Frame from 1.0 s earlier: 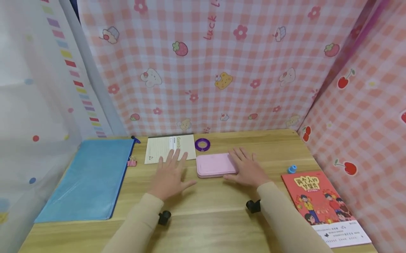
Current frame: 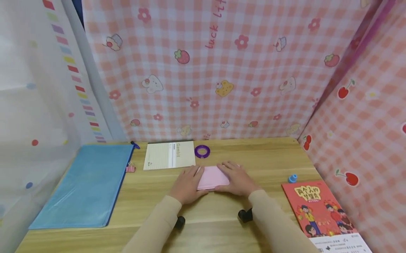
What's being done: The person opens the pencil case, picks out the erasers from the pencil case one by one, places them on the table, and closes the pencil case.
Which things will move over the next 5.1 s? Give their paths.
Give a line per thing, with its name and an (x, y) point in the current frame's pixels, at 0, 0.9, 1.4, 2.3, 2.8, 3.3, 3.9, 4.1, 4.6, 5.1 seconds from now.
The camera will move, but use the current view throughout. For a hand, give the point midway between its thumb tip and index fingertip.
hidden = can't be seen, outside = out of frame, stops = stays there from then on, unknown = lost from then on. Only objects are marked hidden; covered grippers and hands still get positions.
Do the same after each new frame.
pink pencil case: (213, 178) (194, 197) (194, 201) (195, 201) (195, 202) (194, 202) (196, 201) (196, 202) (188, 197) (186, 194)
left hand: (205, 176) (186, 194) (184, 198) (185, 198) (185, 198) (185, 198) (176, 198) (174, 198) (165, 199) (164, 198)
right hand: (215, 174) (198, 192) (200, 198) (200, 198) (200, 197) (200, 197) (214, 193) (217, 185) (213, 174) (211, 172)

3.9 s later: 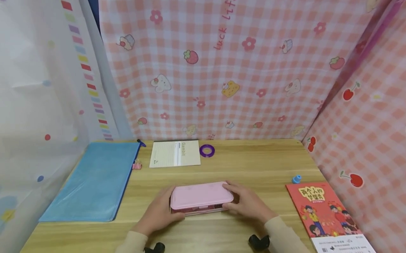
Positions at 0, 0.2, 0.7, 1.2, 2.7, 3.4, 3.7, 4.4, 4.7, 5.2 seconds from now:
pink pencil case: (201, 198) (201, 199) (193, 195) (191, 192) (191, 192) hidden hidden (191, 192) stops
short white eraser: hidden hidden (208, 192) (208, 192) (207, 191) (238, 180) (251, 179) (249, 179) (249, 178) (245, 174)
left hand: (182, 196) (179, 196) (171, 196) stops
right hand: (218, 191) (222, 184) (218, 173) (215, 171) (206, 188) (236, 177) (249, 176) (247, 175) (245, 177) (241, 173)

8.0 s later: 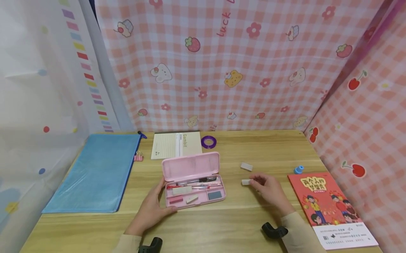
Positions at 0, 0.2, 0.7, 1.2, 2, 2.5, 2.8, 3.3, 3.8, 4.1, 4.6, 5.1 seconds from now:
small white eraser: (246, 182) (249, 182) (250, 180) (250, 174) stops
right hand: (246, 178) (249, 177) (249, 177) (249, 173) (249, 172) (249, 172) (249, 172) (225, 174) (187, 186) stops

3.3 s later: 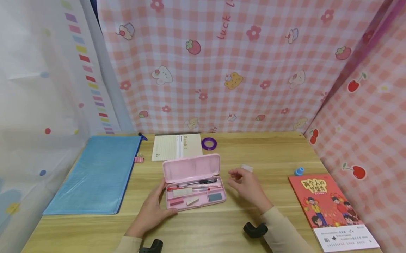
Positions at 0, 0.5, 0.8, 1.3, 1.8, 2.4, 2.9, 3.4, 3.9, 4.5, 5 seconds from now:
long white eraser: (183, 192) (183, 192) (182, 192) (183, 192) (182, 192) (194, 187) (211, 184) (242, 183) (248, 182) (249, 182) (251, 179)
right hand: (225, 175) (188, 187) (186, 187) (186, 188) (187, 187) (199, 183) (216, 181) (244, 180) (251, 179) stops

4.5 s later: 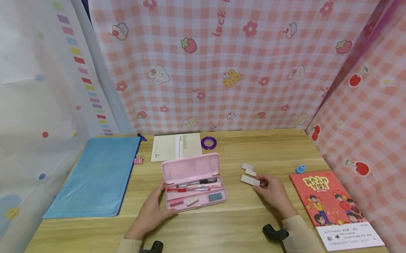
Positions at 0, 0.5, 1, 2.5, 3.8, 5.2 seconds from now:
blue eraser: (215, 197) (215, 197) (215, 197) (216, 197) (217, 197) (250, 191)
right hand: (251, 180) (252, 177) (252, 177) (213, 194) (216, 191) (247, 188)

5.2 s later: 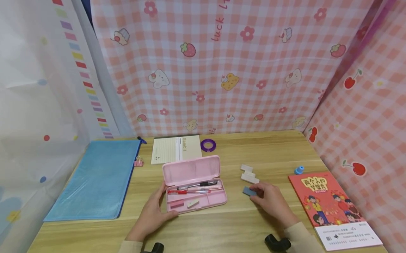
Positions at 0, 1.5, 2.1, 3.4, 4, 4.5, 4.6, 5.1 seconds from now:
thin white eraser: (193, 203) (193, 203) (193, 203) (191, 205) (241, 198) (250, 198) (250, 198) (255, 194)
right hand: (246, 190) (248, 185) (227, 185) (190, 199) (236, 193) (244, 195) (245, 196) (250, 193)

